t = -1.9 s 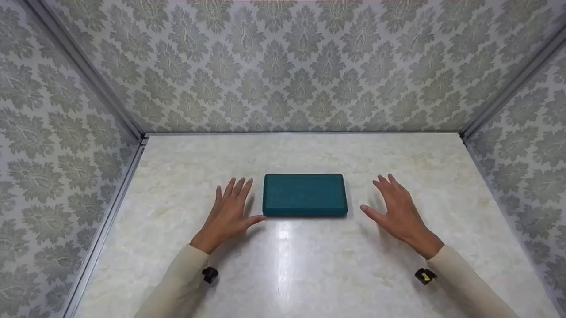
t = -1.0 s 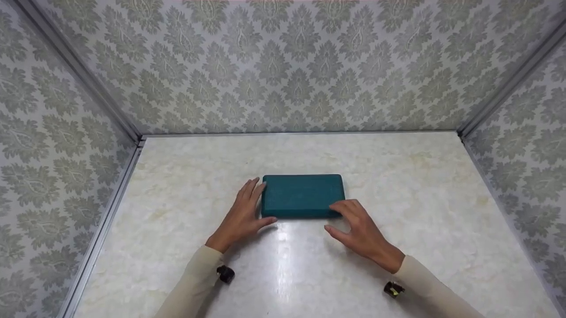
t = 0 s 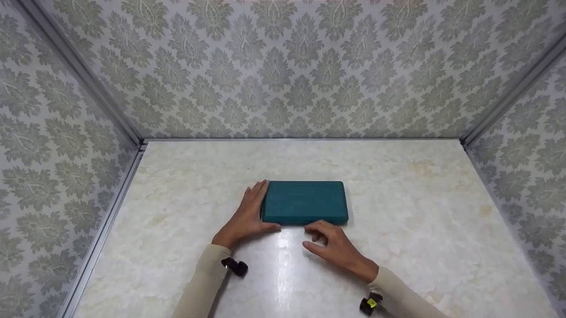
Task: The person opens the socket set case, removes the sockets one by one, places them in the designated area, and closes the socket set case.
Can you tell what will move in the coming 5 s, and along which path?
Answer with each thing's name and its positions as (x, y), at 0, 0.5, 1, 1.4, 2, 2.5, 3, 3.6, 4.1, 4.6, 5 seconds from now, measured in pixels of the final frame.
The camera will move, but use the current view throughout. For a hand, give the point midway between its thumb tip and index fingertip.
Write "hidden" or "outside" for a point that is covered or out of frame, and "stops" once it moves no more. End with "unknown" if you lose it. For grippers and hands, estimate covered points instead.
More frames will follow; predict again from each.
teal socket set case: (305, 202) (306, 202) (307, 201) (307, 201) (306, 207) (307, 210) (306, 211) (306, 215) (305, 220) (305, 208) (305, 205)
left hand: (270, 201) (269, 199) (270, 199) (269, 199) (269, 206) (264, 206) (263, 203) (265, 210) (266, 220) stops
right hand: (298, 235) (297, 226) (300, 218) (301, 216) (301, 229) (305, 234) (335, 215) (345, 206) (345, 193) (340, 168) (337, 163)

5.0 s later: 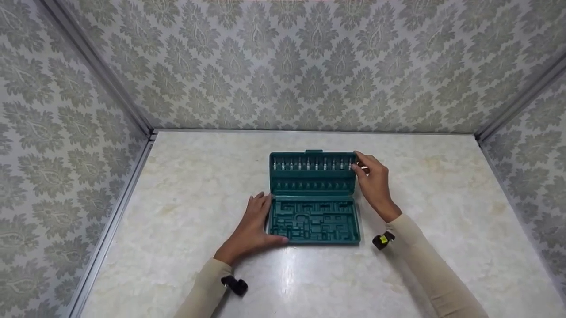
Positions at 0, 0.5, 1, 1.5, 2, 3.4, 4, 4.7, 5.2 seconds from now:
small metal bit socket: (350, 165) (350, 165) (350, 165) (350, 165) (341, 170) (344, 170) (351, 164) (365, 182) (366, 182)
right hand: (348, 156) (345, 155) (342, 158) (339, 161) (335, 166) (334, 168) (342, 161) (356, 178) (356, 182)

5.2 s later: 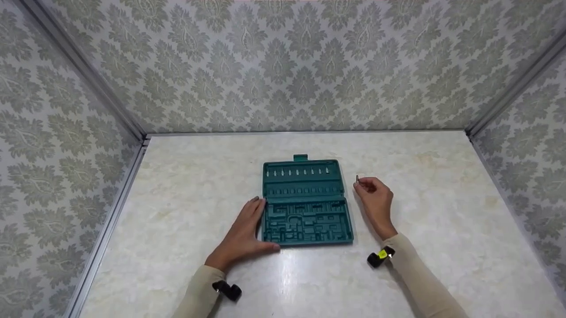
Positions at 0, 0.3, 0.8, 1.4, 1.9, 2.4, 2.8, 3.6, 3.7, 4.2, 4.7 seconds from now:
right hand: (350, 181) (347, 181) (347, 180) (348, 180) (335, 173) (322, 170) (321, 172) (321, 173) (321, 169) (325, 169) (325, 165)

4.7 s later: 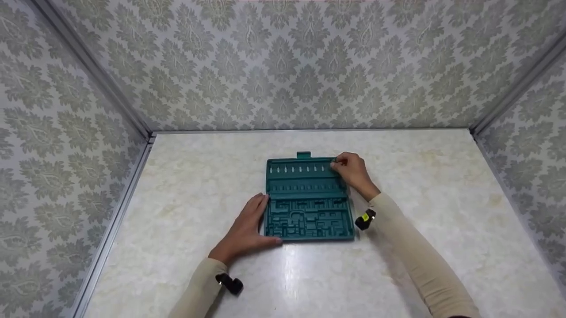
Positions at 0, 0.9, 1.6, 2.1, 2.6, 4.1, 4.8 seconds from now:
small metal bit socket: (334, 163) (361, 170) (370, 177) stops
right hand: (328, 162) (354, 170) (363, 176) (360, 178) (361, 177) (320, 170) (316, 165)

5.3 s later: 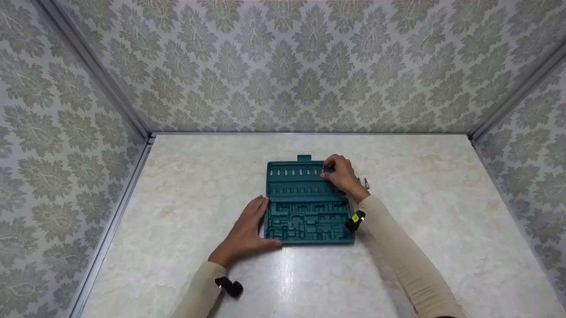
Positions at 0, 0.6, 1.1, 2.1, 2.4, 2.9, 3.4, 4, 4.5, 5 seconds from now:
small metal bit socket: (324, 170) (331, 161) (359, 167) (376, 181) (372, 183) stops
right hand: (318, 168) (325, 160) (351, 164) (370, 182) (367, 183) (366, 182) (367, 181) (346, 180) (322, 178) (308, 171)

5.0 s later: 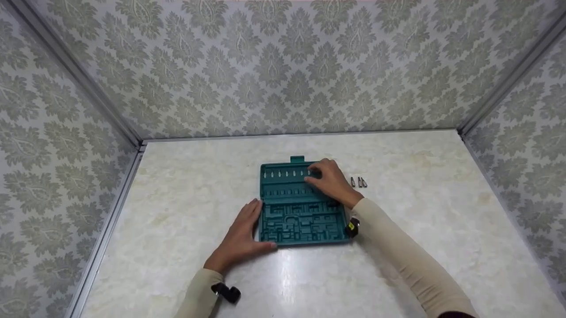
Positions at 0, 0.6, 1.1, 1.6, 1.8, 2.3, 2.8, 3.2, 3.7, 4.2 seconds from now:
small metal bit socket: (309, 172) (309, 172) (309, 171) (310, 169) (311, 168) (318, 162) (332, 166) (348, 169) (368, 176) (373, 182)
right hand: (301, 172) (300, 170) (300, 173) (303, 170) (304, 169) (312, 164) (325, 166) (340, 169) (361, 176) (367, 182)

